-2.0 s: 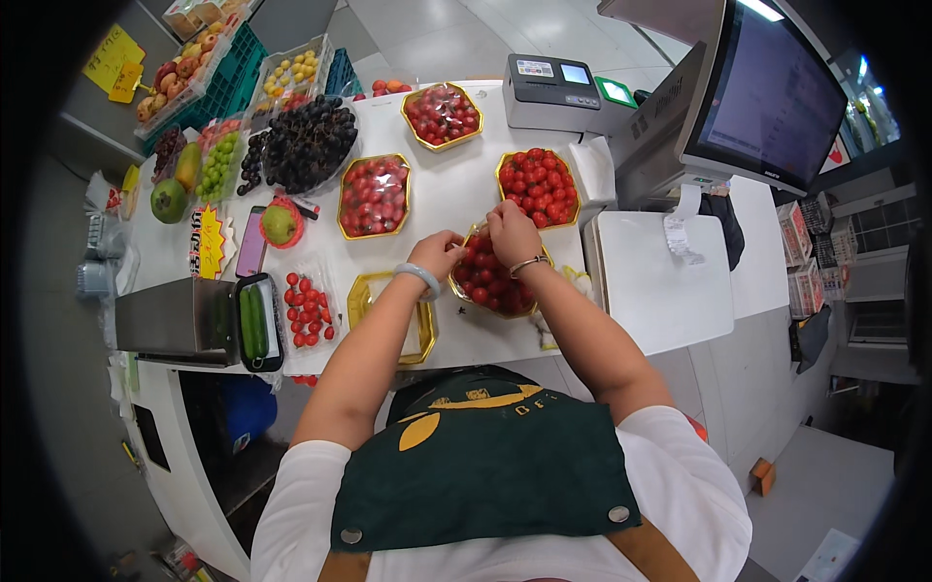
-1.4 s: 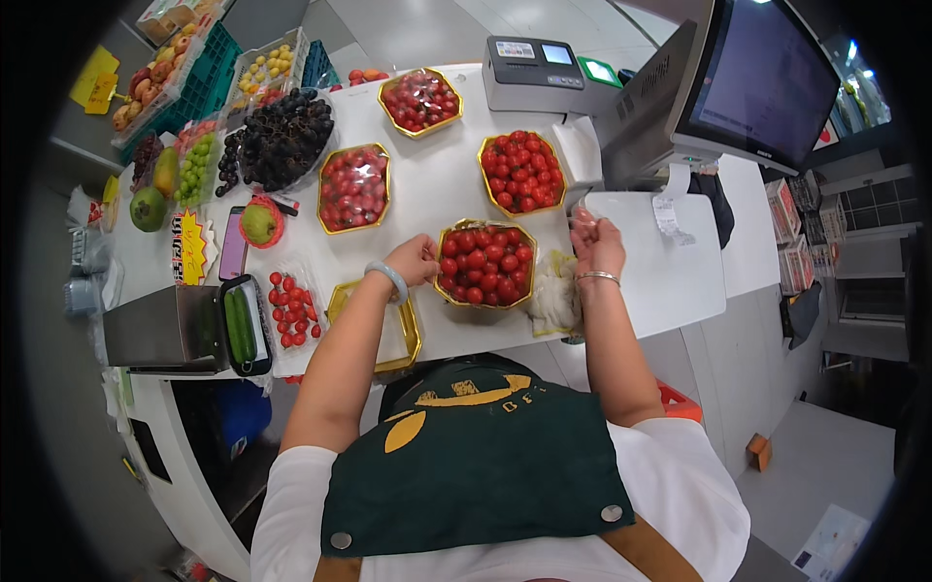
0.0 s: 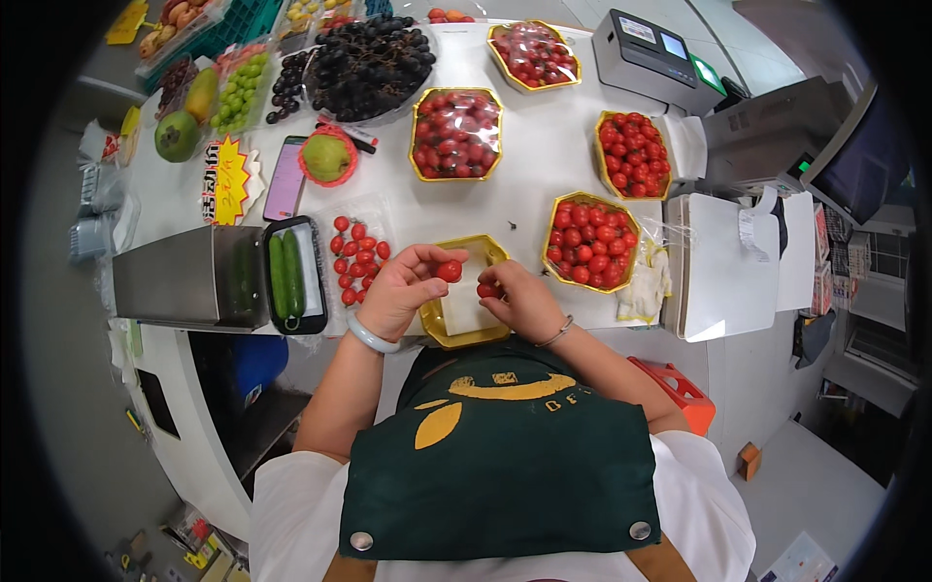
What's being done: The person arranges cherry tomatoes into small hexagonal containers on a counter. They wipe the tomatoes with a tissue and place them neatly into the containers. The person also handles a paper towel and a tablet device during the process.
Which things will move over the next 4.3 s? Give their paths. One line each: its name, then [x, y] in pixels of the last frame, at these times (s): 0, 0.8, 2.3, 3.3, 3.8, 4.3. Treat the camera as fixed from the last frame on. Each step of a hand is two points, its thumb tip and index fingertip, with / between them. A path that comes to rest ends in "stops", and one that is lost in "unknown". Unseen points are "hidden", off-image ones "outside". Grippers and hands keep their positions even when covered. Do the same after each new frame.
gold tray with white liner: [466, 292] [491, 291] [497, 276] stops
white tissue: hidden hidden hidden [527, 221] [540, 246] [627, 310]
red cherry tomato: [449, 271] [508, 264] hidden hidden hidden hidden
red cherry tomato: hidden hidden [537, 262] [523, 239] [532, 256] [523, 255]
left hand: [445, 285]/[448, 254] [444, 293]/[440, 255] [506, 258]/[511, 253] [520, 242]/[514, 216] [511, 254]/[516, 247] [501, 270]/[498, 248]
right hand: [489, 299]/[487, 278] [575, 236]/[584, 227] [636, 293]/[646, 283] [524, 237]/[542, 232] [543, 252]/[545, 257] [638, 265]/[641, 259]

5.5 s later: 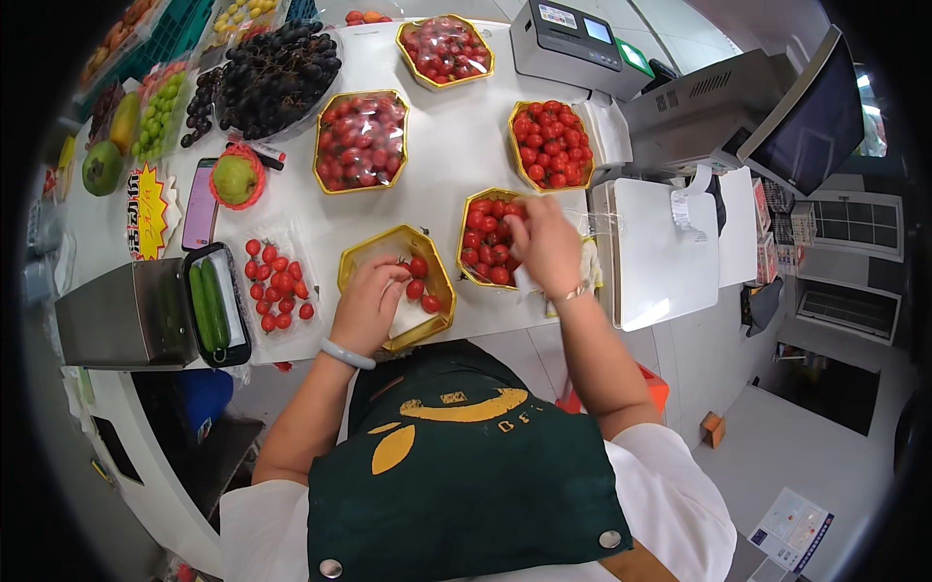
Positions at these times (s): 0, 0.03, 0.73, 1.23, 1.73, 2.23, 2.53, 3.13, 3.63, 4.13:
white tissue: [527, 282] [534, 282] [532, 284] [530, 285] [533, 320] [514, 302] [505, 293] [459, 352] [542, 295] [541, 308]
red cherry tomato: hidden hidden hidden [525, 217] [526, 251] hidden hidden hidden hidden hidden
left hand: [399, 291]/[405, 280] [399, 287]/[404, 276] [396, 286]/[397, 267] [442, 253]/[434, 244] [422, 232]/[420, 229] [337, 298]/[335, 260] [355, 247]/[356, 224] [411, 308]/[418, 276] [453, 277]/[461, 260] [481, 282]/[482, 267]
right hand: [504, 226]/[519, 207] [507, 224]/[522, 207] [458, 271]/[465, 256] [530, 219]/[523, 213] [530, 257]/[516, 245] [499, 268]/[511, 246] [504, 255]/[509, 233] [442, 299]/[437, 284] [539, 264]/[543, 238] [539, 268]/[543, 252]

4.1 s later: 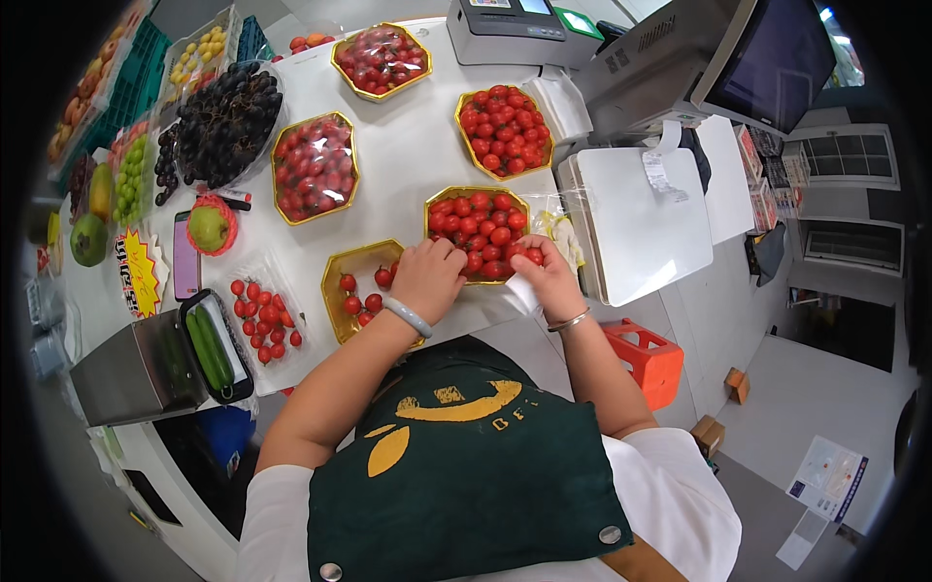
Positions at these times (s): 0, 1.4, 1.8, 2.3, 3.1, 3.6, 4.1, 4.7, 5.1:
white tissue: [523, 297] [537, 283] [526, 287] [527, 294] [529, 304] [488, 342] [494, 336] [502, 329] [534, 272]
red cherry tomato: hidden [542, 235] [520, 238] hidden hidden hidden hidden hidden hidden
pair of cherry tomatoes: hidden hidden hidden hidden [537, 247] [472, 292] hidden hidden hidden
red cherry tomato: hidden hidden hidden hidden hidden [397, 250] [375, 275] hidden hidden
left hand: [460, 280]/[457, 265] [463, 268]/[469, 255] [460, 257]/[462, 244] [352, 290]/[362, 278] [480, 240]/[484, 221] [403, 258]/[398, 243] [377, 289]/[371, 256] [449, 270]/[458, 263] [372, 285]/[374, 290]
right hand: [513, 257]/[516, 240] [531, 243]/[531, 217] [526, 242]/[518, 235] [399, 315]/[399, 291] [549, 235]/[529, 236] [473, 281]/[464, 276] [500, 223]/[515, 211] [492, 265]/[489, 270] [517, 226]/[523, 208]

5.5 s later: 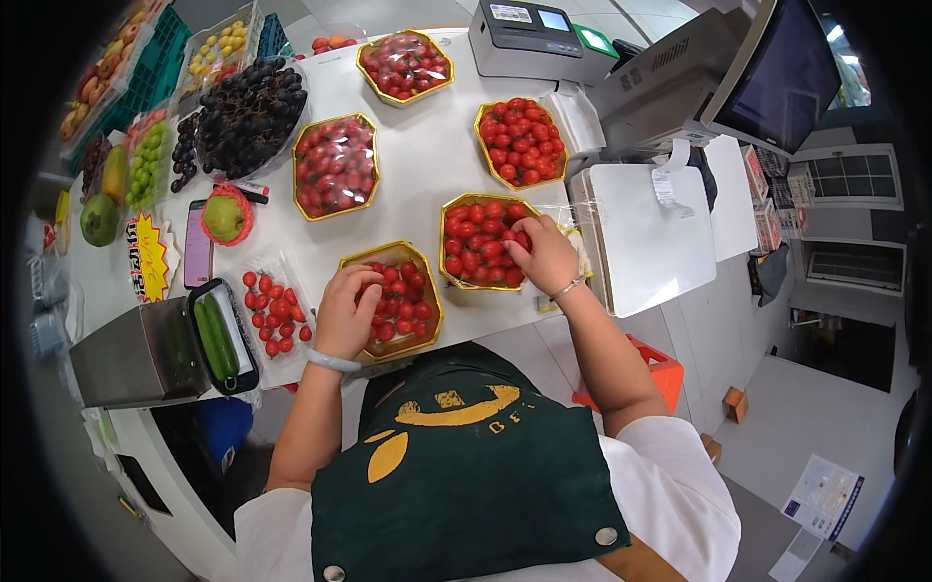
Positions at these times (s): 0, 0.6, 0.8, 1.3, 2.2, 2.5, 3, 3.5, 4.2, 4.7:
white tissue: [533, 291] [520, 294] [518, 291] [506, 286] [469, 272] [458, 249] [447, 309] [467, 228] [454, 276] [462, 222]
red cherry tomato: hidden hidden hidden [469, 270] [433, 261] [441, 276] [430, 296] hidden hidden hidden
left hand: [375, 288]/[378, 278] [383, 277]/[387, 267] [427, 274]/[432, 264] [461, 274]/[464, 256] [434, 276]/[415, 225] [443, 293]/[395, 212] [430, 305]/[392, 241] [371, 306]/[376, 297] [412, 294]/[408, 275] [390, 284]/[392, 259]
right hand: [505, 249]/[511, 231] [498, 253]/[498, 240] [498, 251]/[499, 240] [482, 275]/[482, 249] [483, 233]/[455, 214] [457, 248]/[434, 245] [439, 279]/[423, 284] [474, 238]/[463, 220] [459, 275]/[458, 276] [467, 227]/[475, 220]

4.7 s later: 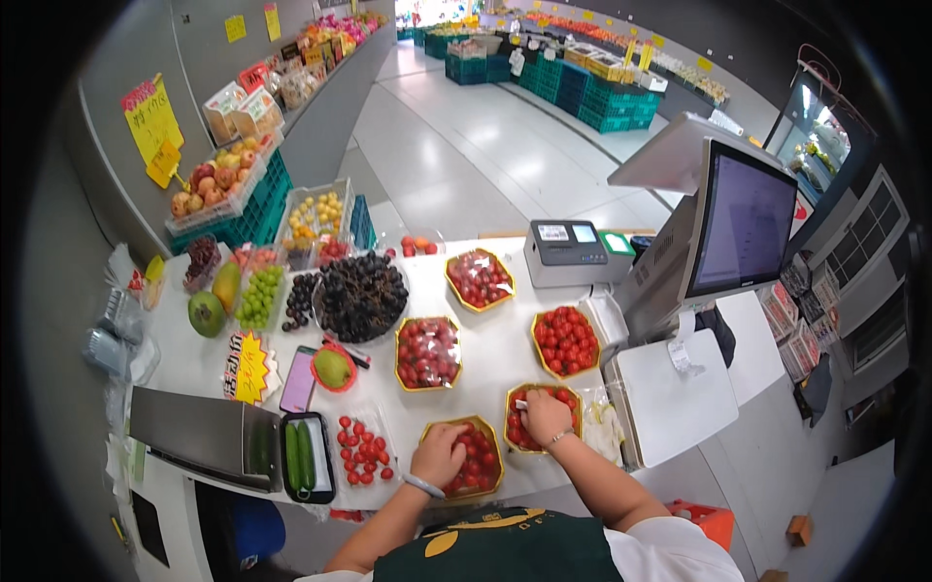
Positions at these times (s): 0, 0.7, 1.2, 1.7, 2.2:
white tissue: [521, 404] [477, 433] [504, 427] [496, 459] hidden
red cherry tomato: hidden hidden [490, 434] [489, 457] [466, 435]
left hand: [463, 446]/[466, 428] [476, 436]/[498, 439] [489, 444]/[499, 434] [490, 466]/[487, 451] [466, 446]/[467, 425]
right hand: [525, 408]/[532, 403] [482, 435]/[471, 430] [513, 400]/[483, 410] [499, 438]/[479, 433] [541, 422]/[532, 410]

